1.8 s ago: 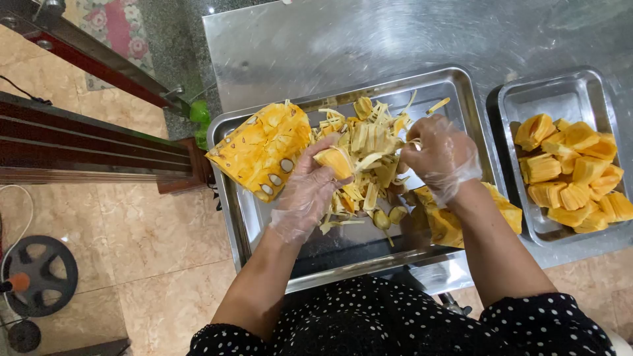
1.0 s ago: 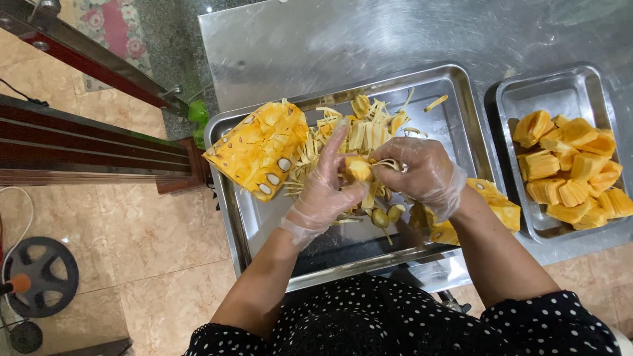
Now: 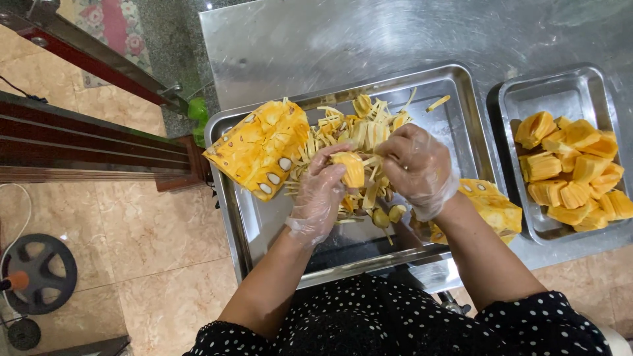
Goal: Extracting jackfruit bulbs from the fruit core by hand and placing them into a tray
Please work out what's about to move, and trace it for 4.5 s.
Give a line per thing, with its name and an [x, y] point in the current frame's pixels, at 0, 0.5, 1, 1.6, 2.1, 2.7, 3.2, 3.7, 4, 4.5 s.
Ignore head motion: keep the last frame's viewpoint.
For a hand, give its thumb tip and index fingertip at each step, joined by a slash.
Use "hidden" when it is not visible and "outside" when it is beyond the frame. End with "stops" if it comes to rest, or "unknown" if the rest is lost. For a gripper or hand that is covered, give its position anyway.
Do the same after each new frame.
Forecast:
yellow jackfruit bulb: [350, 169] [357, 178] [341, 182] [346, 180] [352, 189] [332, 162] [355, 167] [368, 171] [377, 170] [537, 112]
left hand: [345, 164]/[348, 142] [355, 171]/[346, 138] [338, 169]/[351, 147] [340, 169]/[347, 154] [350, 178]/[347, 151] [318, 156]/[326, 126] [347, 162]/[335, 129] [362, 165]/[347, 130] [358, 163]/[353, 131] [337, 157]/[344, 128]
right hand: [389, 155]/[380, 153] [369, 173]/[367, 166] [388, 135]/[399, 140] [378, 196]/[365, 139] [374, 163]/[384, 165] [361, 170]/[384, 146] [368, 186]/[391, 128] [375, 191]/[382, 130] [371, 194]/[374, 146] [520, 137]/[528, 101]

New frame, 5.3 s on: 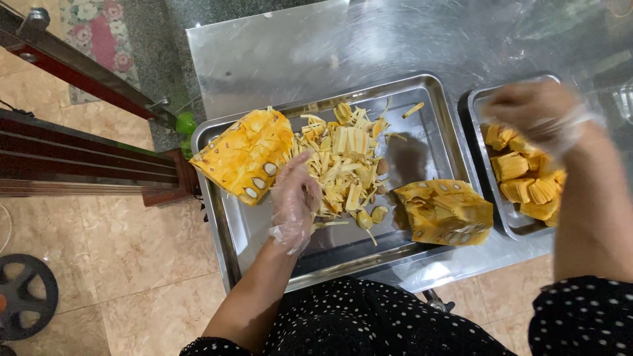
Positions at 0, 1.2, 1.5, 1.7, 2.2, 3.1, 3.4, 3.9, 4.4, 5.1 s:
jackfruit bulb with pale fibres: [350, 140] [357, 152] [347, 169] [339, 179] [342, 186] [328, 181] [328, 182] [333, 184] [334, 186] [316, 180]
left hand: [307, 168]/[310, 153] [368, 196]/[340, 136] [345, 192]/[335, 153] [348, 193]/[339, 152] [350, 211]/[339, 164] [323, 188]/[320, 157] [340, 200]/[321, 156] [344, 203]/[325, 158] [354, 208]/[328, 165] [310, 194]/[309, 158]
right hand: [489, 109]/[487, 109] [363, 118]/[363, 129] [370, 143]/[379, 115] [345, 180]/[345, 171] [355, 187]/[354, 182] [357, 178]/[359, 163] [337, 191]/[341, 175] [340, 194]/[345, 180] [343, 188]/[344, 186] [356, 171]/[355, 166]

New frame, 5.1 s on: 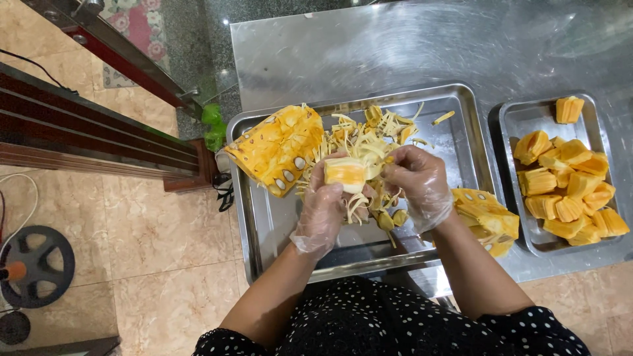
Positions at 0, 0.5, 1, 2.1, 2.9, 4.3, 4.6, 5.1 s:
jackfruit bulb with pale fibres: [345, 174] [340, 162] [343, 164] [353, 177] [360, 189] [360, 193] stops
left hand: [340, 186]/[339, 153] [353, 188]/[331, 142] [361, 171]/[343, 146] [342, 167]/[356, 172] [369, 190]/[370, 177] [364, 200]/[371, 182] [375, 205]/[373, 181] [377, 205]/[367, 190]
right hand: [385, 169]/[383, 164] [357, 168]/[370, 145] [364, 162]/[370, 154] [372, 182]/[372, 142] [381, 180]/[379, 170] [380, 192]/[376, 171] [382, 188]/[381, 167] [382, 194]/[376, 176]

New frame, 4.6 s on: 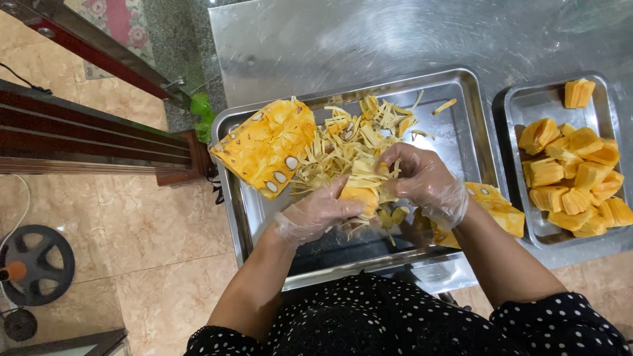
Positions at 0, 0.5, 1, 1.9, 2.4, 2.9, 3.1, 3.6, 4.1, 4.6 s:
jackfruit bulb with pale fibres: [360, 198] [361, 195] [361, 194] [357, 194] [360, 190] [352, 179] [358, 184] [367, 194] [354, 180] [358, 179]
left hand: [372, 208]/[369, 179] [374, 206]/[363, 189] [367, 208]/[360, 192] [360, 205]/[358, 194] [363, 205]/[363, 185] [357, 194]/[353, 171] [359, 197]/[356, 175] [365, 204]/[374, 181] [357, 197]/[351, 168] [359, 195]/[354, 163]
right hand: [379, 188]/[377, 165] [379, 194]/[372, 174] [378, 194]/[373, 181] [370, 185]/[368, 181] [377, 181]/[369, 170] [389, 182]/[381, 133] [406, 167]/[398, 133] [375, 185]/[376, 183] [388, 172]/[393, 158] [380, 190]/[362, 160]

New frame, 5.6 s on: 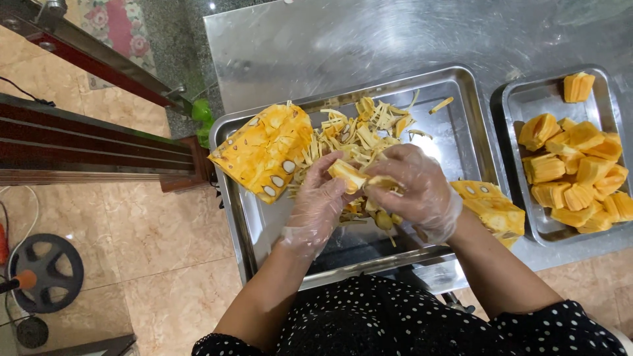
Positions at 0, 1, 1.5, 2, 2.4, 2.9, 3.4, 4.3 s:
jackfruit bulb with pale fibres: [347, 176] [354, 182] [354, 181] [357, 182] [358, 184] [354, 185] [360, 193] [356, 187]
left hand: [343, 182]/[337, 155] [355, 186]/[347, 161] [360, 187]/[349, 161] [365, 195]/[354, 157] [358, 195]/[353, 155] [354, 195]/[342, 150] [362, 206]/[342, 148] [353, 194]/[333, 149]
right hand: [371, 187]/[369, 177] [372, 184]/[369, 181] [371, 185]/[368, 179] [372, 187]/[368, 177] [389, 167]/[390, 143] [385, 178]/[372, 160] [381, 181]/[369, 176] [371, 195]/[374, 182]

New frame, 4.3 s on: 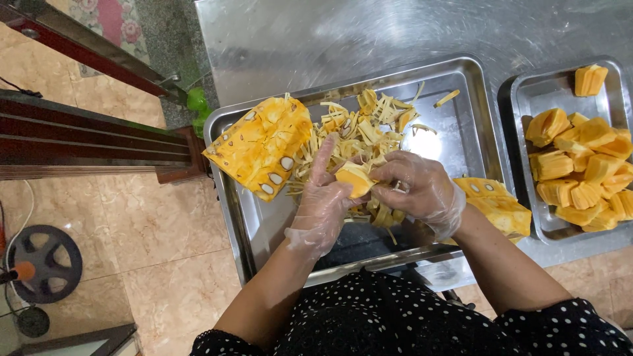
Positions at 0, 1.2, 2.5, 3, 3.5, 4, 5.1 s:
jackfruit bulb with pale fibres: [354, 180] [358, 181] [365, 202] [351, 186] [353, 176] stops
left hand: [351, 187]/[331, 141] [358, 194]/[333, 134] [353, 211]/[344, 139] [344, 199]/[325, 131] [347, 195]/[320, 134] [358, 187]/[327, 139] [348, 183]/[319, 139]
right hand: [369, 189]/[373, 175] [374, 186]/[376, 175] [384, 162]/[380, 158] [383, 190]/[369, 176] [367, 188]/[369, 168] [374, 185]/[376, 170] [378, 187]/[380, 175]

